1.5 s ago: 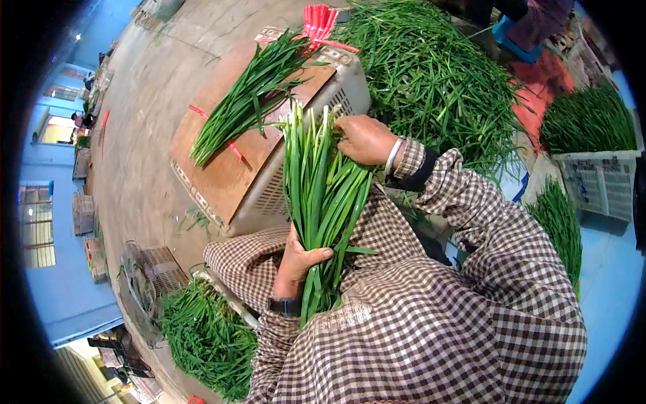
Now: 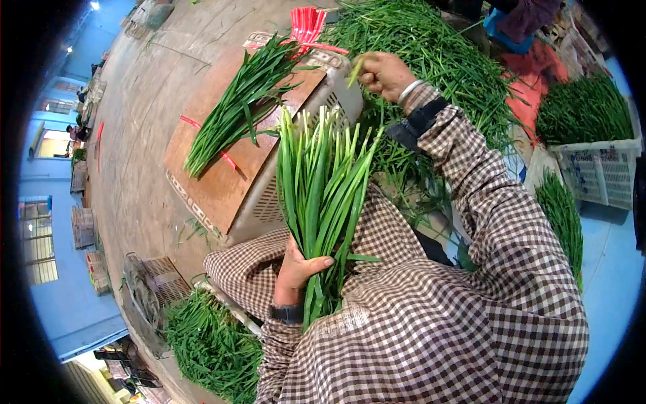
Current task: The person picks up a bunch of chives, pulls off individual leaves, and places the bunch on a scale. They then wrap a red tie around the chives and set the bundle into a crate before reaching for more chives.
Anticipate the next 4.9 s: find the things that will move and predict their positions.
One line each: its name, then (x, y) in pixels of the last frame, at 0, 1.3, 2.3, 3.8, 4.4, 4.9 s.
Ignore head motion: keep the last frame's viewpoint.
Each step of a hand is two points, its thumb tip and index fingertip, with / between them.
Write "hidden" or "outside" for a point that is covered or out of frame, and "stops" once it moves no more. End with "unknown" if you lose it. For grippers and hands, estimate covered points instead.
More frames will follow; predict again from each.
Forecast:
bunch of green chives: (321, 202) (330, 201) (339, 200) (327, 192) stops
left hand: (334, 258)/(315, 220) (339, 258)/(314, 214) (340, 256)/(309, 204) (328, 256)/(316, 204) stops
right hand: (356, 63)/(349, 63) (340, 98)/(342, 98) (340, 115)/(345, 103) (395, 61)/(407, 53) (359, 118)/(361, 110) (399, 67)/(410, 54)

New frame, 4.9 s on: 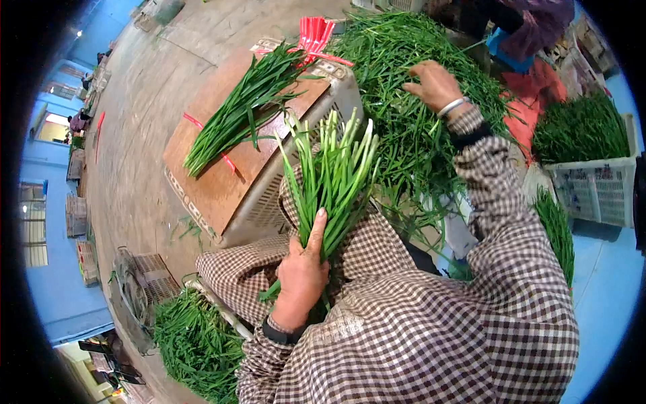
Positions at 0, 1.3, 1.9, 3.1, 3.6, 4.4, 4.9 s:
bunch of green chives: (327, 198) (333, 204) (335, 197) (323, 208) (325, 217) (320, 233) (310, 234)
left hand: (319, 261)/(318, 209) (321, 262)/(311, 211) (321, 260)/(315, 209) (320, 256)/(297, 217) (318, 261)/(294, 213) (302, 250)/(290, 219) (293, 250)/(288, 218)
right hand: (402, 82)/(413, 70) (386, 101)/(391, 102) (392, 119)/(386, 109) (364, 136)/(353, 137) (376, 195)/(305, 167) (371, 218)/(295, 195) (352, 208)/(299, 192)

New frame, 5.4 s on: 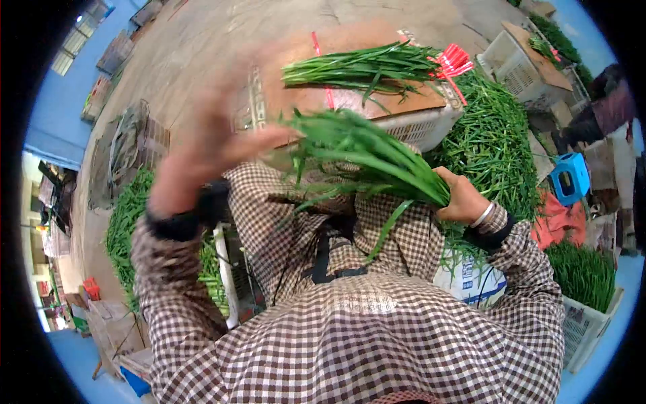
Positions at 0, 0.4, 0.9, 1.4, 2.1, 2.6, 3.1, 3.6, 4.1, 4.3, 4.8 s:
bunch of green chives: (368, 157) (434, 71) (361, 108) (351, 117) (347, 116) (352, 118) (355, 118) (358, 111) (357, 117) (357, 116) (365, 120)
few loose chive leaves: hidden hidden hidden hidden hidden (378, 112) (435, 103) (425, 84) (389, 79) (385, 76) (413, 53)
left hand: (281, 129)/(275, 42) (332, 205)/(343, 150) (360, 158)/(374, 159) (358, 169)/(381, 168) (377, 178)/(378, 176) (365, 157)/(376, 167) (367, 167)/(373, 169) (374, 181)/(383, 177) (385, 186)/(390, 174) (384, 186)/(390, 176) (381, 186)/(384, 178)
right hand: (436, 208)/(430, 173) (455, 137)/(439, 116) (368, 131)/(360, 131) (361, 143)/(354, 141) (350, 105)/(358, 100) (372, 95)/(372, 105) (452, 80)/(446, 80) (420, 63)/(418, 65) (379, 81)/(382, 85) (376, 79)/(380, 80) (408, 54)/(406, 60)

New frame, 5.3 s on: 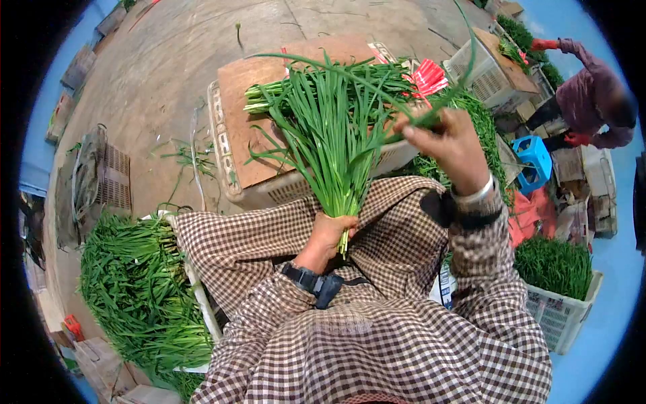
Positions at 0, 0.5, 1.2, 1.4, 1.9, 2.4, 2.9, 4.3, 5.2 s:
bunch of green chives: (333, 151) (330, 151) (345, 154) (345, 152) (345, 155) (339, 156) (340, 154) (348, 147) (342, 157)
few loose chive leaves: (424, 119) (413, 224) (439, 67) (423, 73) (410, 94) (375, 116) (373, 113) hidden hidden
left hand: (356, 215)/(353, 211) (359, 209)/(359, 207) (359, 217)/(362, 216) (358, 215)/(363, 217) (360, 214)/(365, 214) (363, 215)/(363, 210) (360, 209)/(363, 213) (347, 215)/(350, 223) (366, 222)/(360, 211)
right hand: (402, 131)/(404, 127) (424, 236)/(421, 218) (436, 64)/(433, 69) (425, 64)/(421, 69) (410, 85)/(413, 91) (366, 125)/(364, 126) (363, 125)/(368, 130) (526, 146)/(524, 148) (380, 129)/(382, 133)

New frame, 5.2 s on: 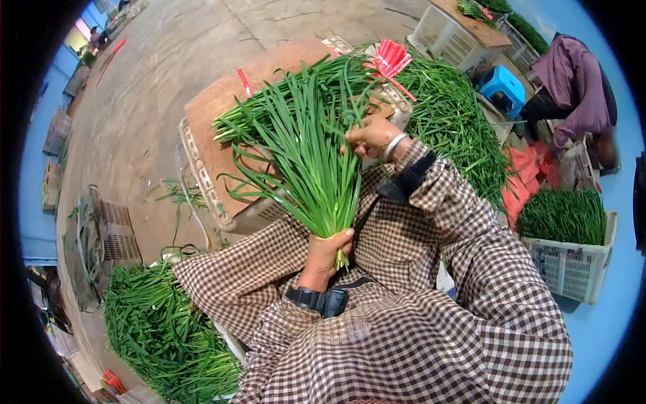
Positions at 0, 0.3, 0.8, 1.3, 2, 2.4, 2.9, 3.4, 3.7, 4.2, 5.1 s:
bunch of green chives: (313, 170) (312, 172) (309, 164) (309, 159) (318, 167) (318, 167) (318, 167) (320, 167) (323, 168) (328, 164) (316, 172)
single chive stalk: hidden hidden hidden hidden hidden hidden (351, 153) (449, 81) hidden hidden hidden
long chive leaf: hidden hidden hidden hidden hidden hidden hidden hidden hidden (384, 121) (383, 82)
left hand: (351, 229)/(344, 218) (351, 226)/(344, 218) (351, 224)/(344, 220) (352, 226)/(344, 221) (351, 230)/(344, 223) (350, 230)/(344, 223) (351, 229)/(345, 222) (340, 230)/(345, 233) (336, 232)/(342, 236) (333, 235)/(339, 240) (335, 244)/(341, 242)
right hand: (344, 131)/(349, 135) (340, 175)/(342, 172) (339, 185)/(346, 171) (340, 196)/(348, 176) (343, 135)/(344, 142) (340, 171)/(342, 169) (353, 156)/(356, 151) (474, 62)/(475, 71) (445, 77)/(438, 79) (382, 133)/(372, 138) (373, 85)/(365, 83)

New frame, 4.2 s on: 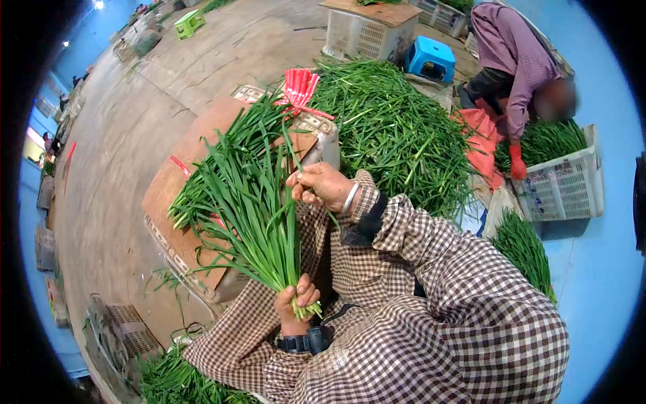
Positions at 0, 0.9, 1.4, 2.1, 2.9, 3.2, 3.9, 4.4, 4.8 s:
bunch of green chives: (260, 222) (256, 232) (252, 231) (126, 165) (248, 214) (248, 215) (230, 231) (230, 231) (224, 229)
long chive leaf: (295, 160) (278, 124) (261, 120) (276, 171) hidden hidden hidden hidden hidden
long chive leaf: hidden hidden hidden hidden hidden hidden (330, 211) (238, 206) (246, 191)
left hand: (289, 283)/(298, 285) (297, 289)/(303, 284) (307, 276)/(302, 267) (190, 235)/(183, 221) (251, 265)/(261, 253) (281, 265)/(283, 260) (274, 257)/(277, 253) (263, 259)/(275, 247) (256, 258)/(272, 246)
right hand: (298, 172)/(291, 181) (270, 132)/(264, 133) (251, 126)/(245, 128) (267, 187)/(262, 192) (260, 245)/(254, 242) (261, 257)/(254, 244) (321, 159)/(304, 162) (236, 214)/(234, 215) (244, 202)/(240, 204)

